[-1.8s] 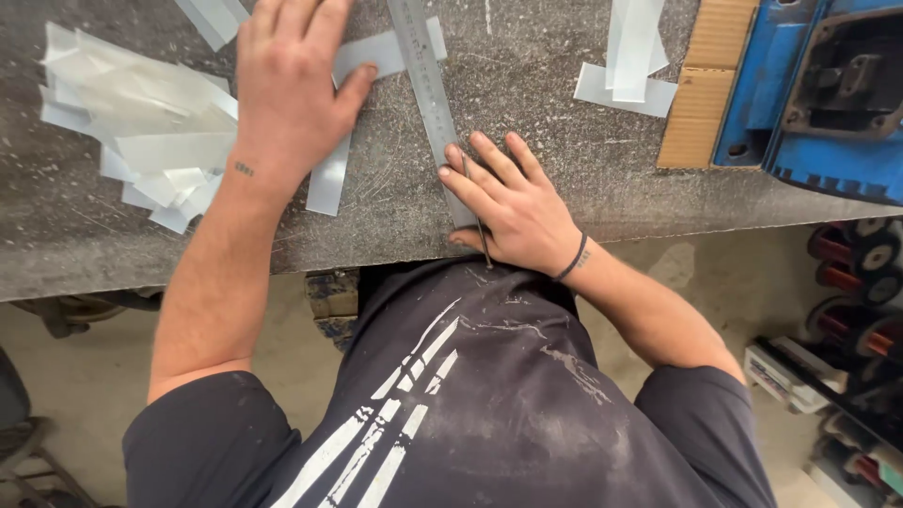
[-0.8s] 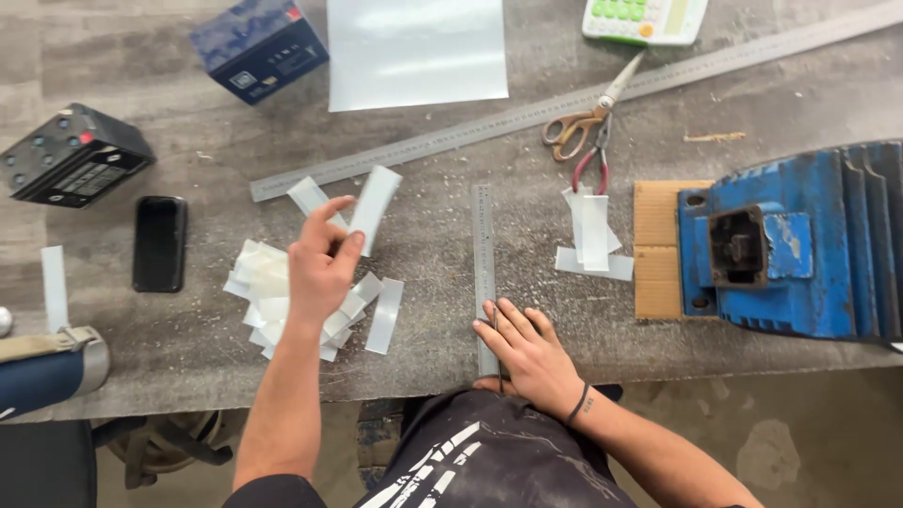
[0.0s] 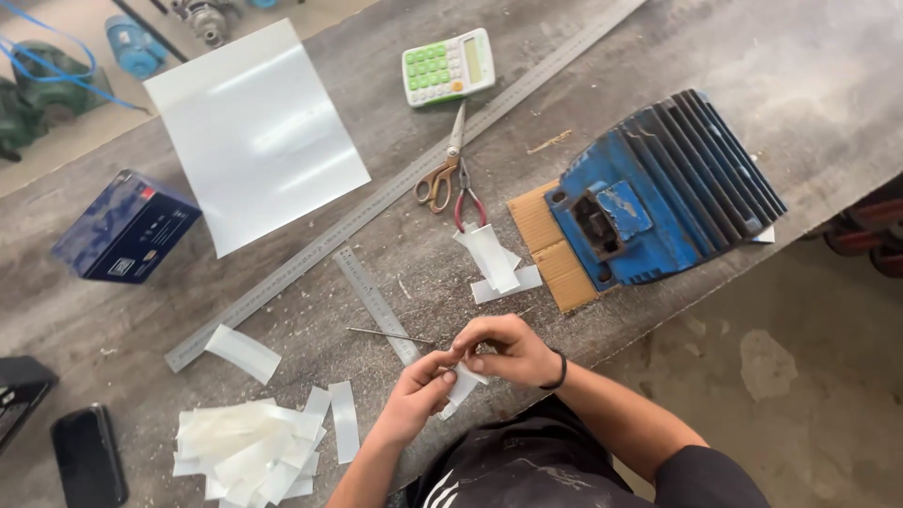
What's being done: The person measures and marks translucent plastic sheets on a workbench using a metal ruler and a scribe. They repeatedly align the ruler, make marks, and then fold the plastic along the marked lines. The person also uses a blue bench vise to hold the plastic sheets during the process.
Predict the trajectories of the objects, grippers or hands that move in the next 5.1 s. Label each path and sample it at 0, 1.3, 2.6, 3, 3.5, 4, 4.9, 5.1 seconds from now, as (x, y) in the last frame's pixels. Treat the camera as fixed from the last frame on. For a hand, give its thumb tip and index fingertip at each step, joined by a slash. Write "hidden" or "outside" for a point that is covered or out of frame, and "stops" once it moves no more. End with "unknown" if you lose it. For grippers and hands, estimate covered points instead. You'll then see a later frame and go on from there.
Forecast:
translucent plastic strip: (460, 387) (480, 375) (472, 366) (480, 369) (485, 302) (465, 253) stops
left hand: (450, 378)/(461, 362) (475, 370)/(467, 348) (475, 379)/(471, 376) (476, 376)/(472, 374) (420, 374)/(406, 346) (339, 448)/(337, 440) (351, 447)/(337, 445) (363, 457)/(356, 462)
right hand: (471, 361)/(461, 345) (489, 364)/(481, 350) (483, 369)/(495, 360) (482, 379)/(497, 368) (495, 326)/(497, 322) (570, 351)/(536, 330) (516, 342)/(518, 341) (539, 329)/(547, 335)

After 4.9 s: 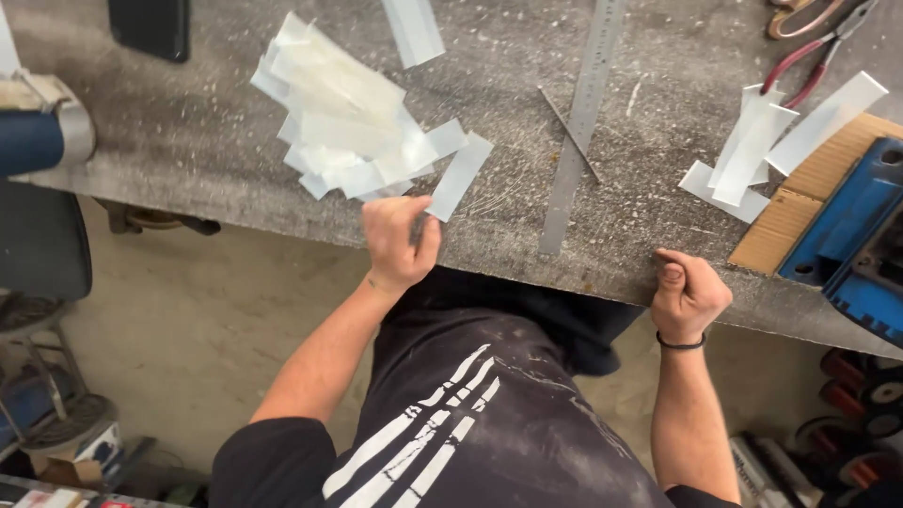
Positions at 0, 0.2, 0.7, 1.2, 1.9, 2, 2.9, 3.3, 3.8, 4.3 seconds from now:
short steel ruler: (583, 120) (583, 120) (583, 120) (583, 120) (583, 120) (583, 120) (583, 120) (556, 183) (547, 188) (548, 189)
thin metal scribe: (569, 134) (569, 134) (569, 134) (569, 134) (569, 134) (569, 134) (581, 174) (507, 294) (512, 295) (597, 271)
translucent plastic strip: (460, 175) (460, 175) (460, 175) (438, 177) (459, 206) (462, 190) (481, 174) (483, 185) (511, 184) (512, 183)
left hand: (437, 220)/(428, 209) (455, 248)/(445, 246) (403, 241)/(389, 242) (426, 286)/(424, 260) (471, 249)/(464, 240) (475, 242)/(470, 231) (521, 243)/(522, 187) (511, 239)/(516, 196) (529, 266)/(546, 213) (541, 281)/(541, 219)
right hand: (668, 256)/(666, 254) (705, 265)/(696, 271) (666, 206)/(664, 214) (686, 258)/(687, 261) (685, 238)/(690, 241) (661, 222)/(668, 220) (565, 218)/(580, 218) (532, 304)/(547, 307) (528, 304)/(542, 303) (613, 306)/(616, 286)

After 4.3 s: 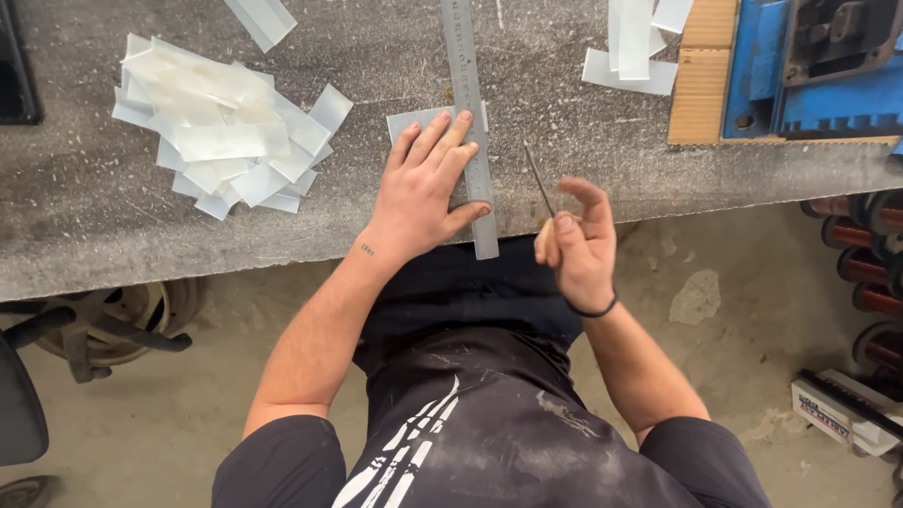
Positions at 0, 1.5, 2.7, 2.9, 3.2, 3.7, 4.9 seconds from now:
short steel ruler: (470, 116) (470, 119) (458, 89) (459, 90) (461, 95) (468, 86) (471, 83)
thin metal scribe: (542, 188) (566, 79) (550, 108) (521, 130) (511, 166) (581, 121) (556, 114)
left hand: (487, 211)/(469, 145) (481, 201)/(470, 128) (468, 127)/(464, 106) (470, 141)/(464, 115) (473, 163)/(466, 128) (482, 165)/(477, 123) (477, 163)/(471, 130)
right hand: (565, 216)/(562, 194) (496, 78)/(519, 79) (499, 85)/(514, 82) (486, 102)/(485, 90) (490, 148)/(478, 126) (565, 105)/(546, 80) (494, 94)/(522, 101)

